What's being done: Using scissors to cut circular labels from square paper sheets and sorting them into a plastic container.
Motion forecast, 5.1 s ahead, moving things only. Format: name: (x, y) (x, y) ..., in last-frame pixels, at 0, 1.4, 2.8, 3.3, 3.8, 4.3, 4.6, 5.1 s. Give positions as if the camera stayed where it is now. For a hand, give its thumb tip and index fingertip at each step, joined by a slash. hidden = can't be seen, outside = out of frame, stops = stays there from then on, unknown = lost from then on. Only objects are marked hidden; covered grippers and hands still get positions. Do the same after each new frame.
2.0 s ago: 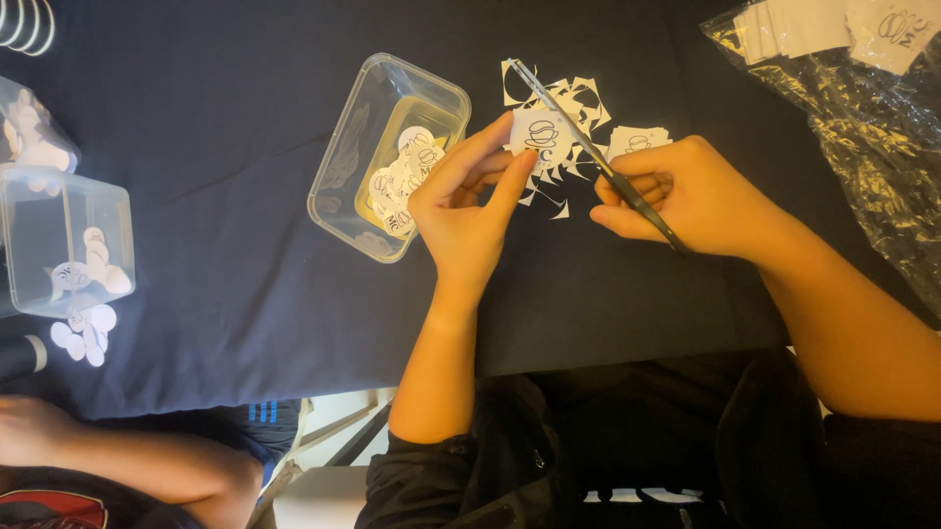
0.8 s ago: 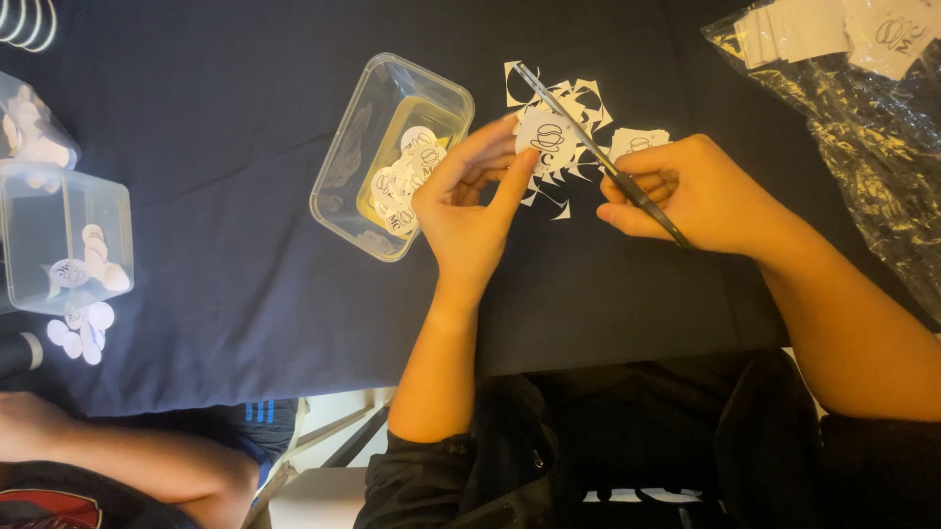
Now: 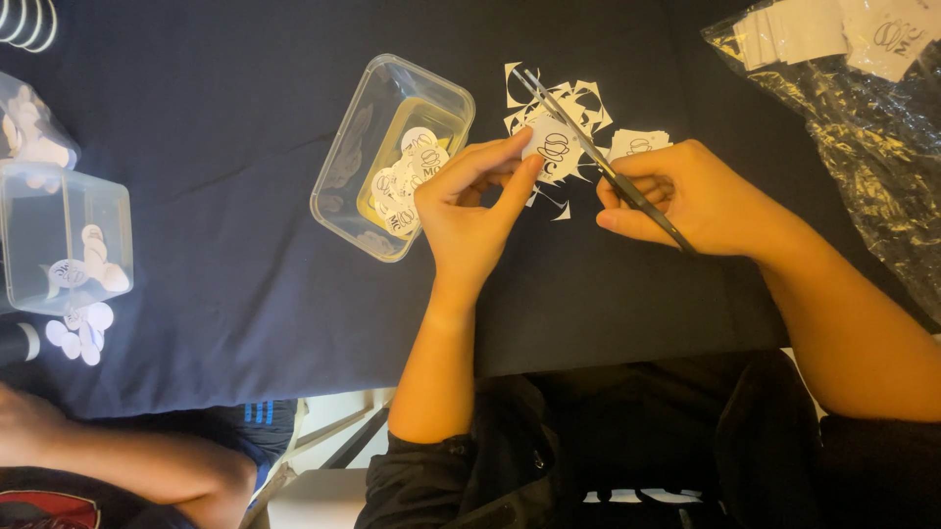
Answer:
right hand: (597, 222)/(622, 224) (602, 216)/(644, 220) (584, 219)/(596, 221) (583, 216)/(597, 219) (588, 217)/(600, 221) (587, 216)/(603, 223) (590, 215)/(606, 222) (593, 214)/(609, 219)

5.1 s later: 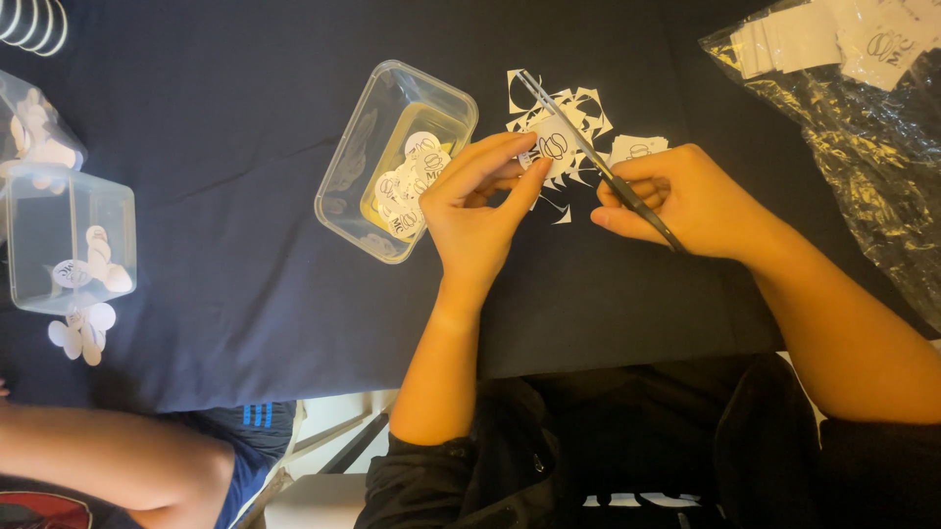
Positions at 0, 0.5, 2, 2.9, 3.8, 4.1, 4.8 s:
left hand: (548, 166)/(527, 136) (546, 165)/(527, 134) (540, 166)/(526, 136) (538, 166)/(534, 144) (539, 164)/(538, 145) (535, 163)/(537, 145) (516, 153)/(520, 130)
right hand: (594, 218)/(610, 223) (601, 215)/(618, 220) (606, 219)/(646, 221) (606, 221)/(644, 223) (607, 223)/(637, 225) stops

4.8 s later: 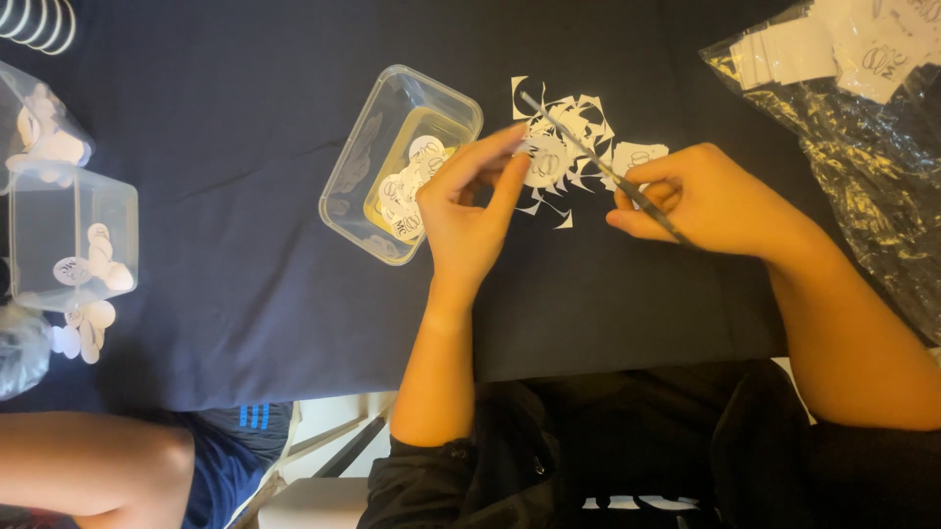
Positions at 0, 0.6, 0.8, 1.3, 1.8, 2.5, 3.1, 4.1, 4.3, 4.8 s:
black-handled scissors: (610, 173) (605, 150) (600, 157) (605, 165) (599, 171) (604, 154) (604, 158) (591, 177) (597, 180) (591, 193)
white paper label with MC logo: (543, 160) (446, 133) (449, 127) (407, 138) (456, 159) hidden hidden hidden hidden hidden
left hand: (520, 159)/(525, 137) (432, 141)/(425, 115) (433, 137)/(422, 122) (392, 148)/(388, 118) (450, 161)/(451, 143) (450, 181)/(459, 157) (453, 164)/(442, 144) (417, 168)/(434, 146) (416, 166)/(434, 154) (421, 163)/(441, 161)
right hand: (610, 229)/(636, 230) (615, 205)/(634, 180) (614, 207)/(636, 183) (609, 211)/(627, 184) (610, 218)/(623, 183) (618, 199)/(632, 170) (618, 202)/(630, 170) (606, 223)/(620, 186) (624, 221)/(619, 176) (634, 218)/(607, 181)

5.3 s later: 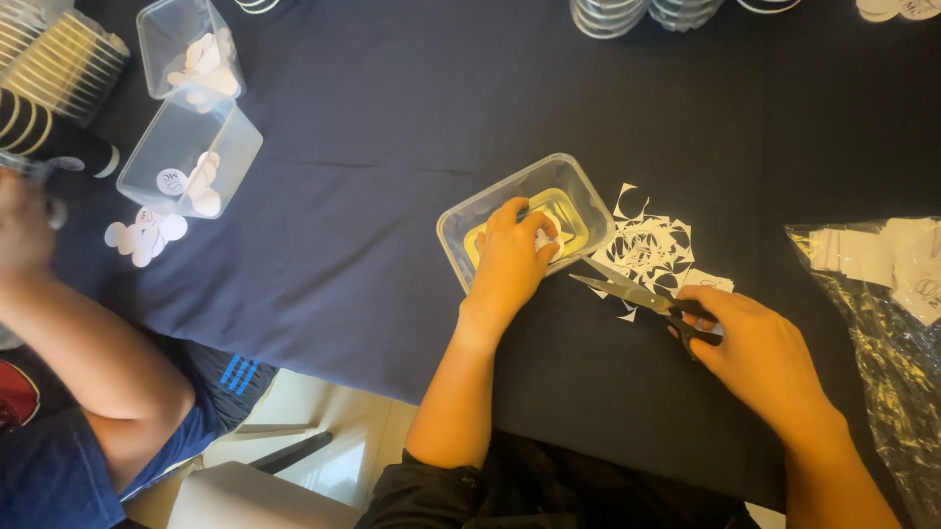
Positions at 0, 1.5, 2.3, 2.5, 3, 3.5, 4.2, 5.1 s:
black-handled scissors: (659, 304) (663, 296) (681, 280) (688, 281) (704, 264) (772, 255) (750, 253) (717, 275)
white paper label with MC logo: (706, 288) (706, 288) (706, 288) (706, 288) (706, 288) (706, 288) (714, 285) (673, 293)
clear plastic container with yellowish base: (526, 226) (527, 240) (528, 250) (519, 257) (527, 235) (516, 222) (522, 233) (522, 233)
left hand: (550, 246)/(551, 238) (551, 260)/(554, 236) (545, 275)/(544, 239) (521, 293)/(543, 243) (503, 275)/(538, 234) (528, 238)/(530, 198) (568, 216)/(580, 198) (662, 286)/(664, 271)
right hand: (689, 338)/(679, 303) (685, 332)/(685, 299) (697, 324)/(701, 287) (717, 329)/(715, 286) (723, 309)/(728, 266) (704, 303)/(755, 258) (728, 287)/(752, 264) (689, 297)/(707, 277)

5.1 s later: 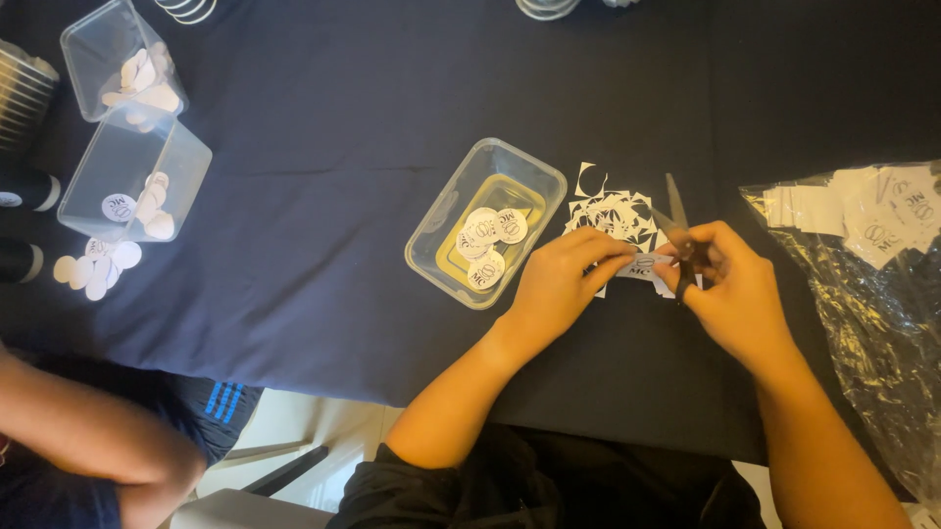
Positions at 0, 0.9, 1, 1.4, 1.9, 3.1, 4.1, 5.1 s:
black-handled scissors: (682, 244) (680, 234) (679, 235) (665, 235) (645, 269) stops
white paper label with MC logo: (641, 266) (637, 259) (634, 259) (580, 215) (568, 207) (631, 227) (632, 228) (625, 223)
left hand: (630, 261)/(630, 246) (625, 269)/(639, 243) (625, 268)/(636, 244) (585, 226)/(562, 198) (572, 210)/(542, 209) (622, 251)/(610, 224) (625, 254)/(614, 225) (618, 245)/(611, 216)
right hand: (658, 268)/(673, 247) (651, 257)/(676, 238) (648, 259)/(674, 240) (632, 279)/(655, 255) (625, 311)/(607, 291) (611, 301)/(606, 303) (614, 297)/(611, 304) (621, 300)/(622, 297)

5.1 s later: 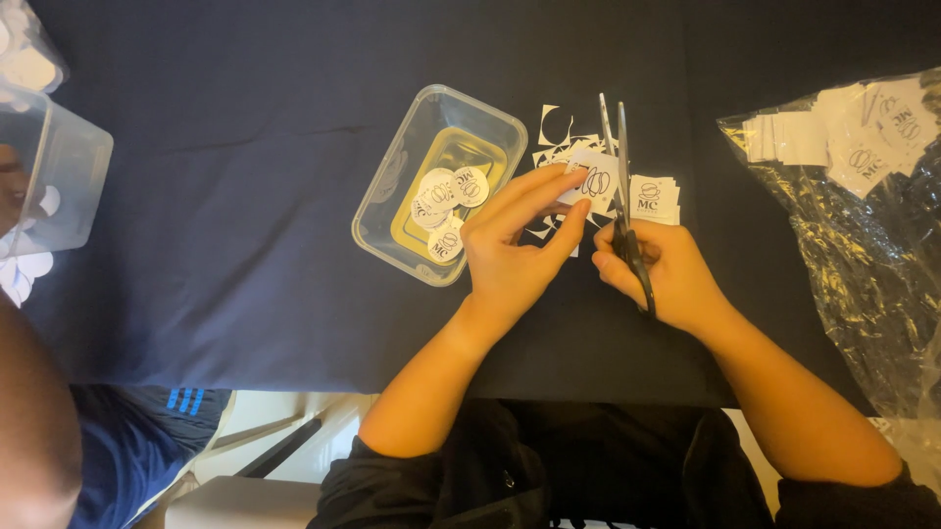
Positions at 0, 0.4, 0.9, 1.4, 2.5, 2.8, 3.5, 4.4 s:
left hand: (587, 201)/(576, 167) (577, 199)/(580, 169) (574, 198)/(582, 169) (567, 195)/(574, 165) (559, 187)/(559, 163) (569, 194)/(571, 172) (576, 195)/(573, 173) (563, 193)/(568, 170)

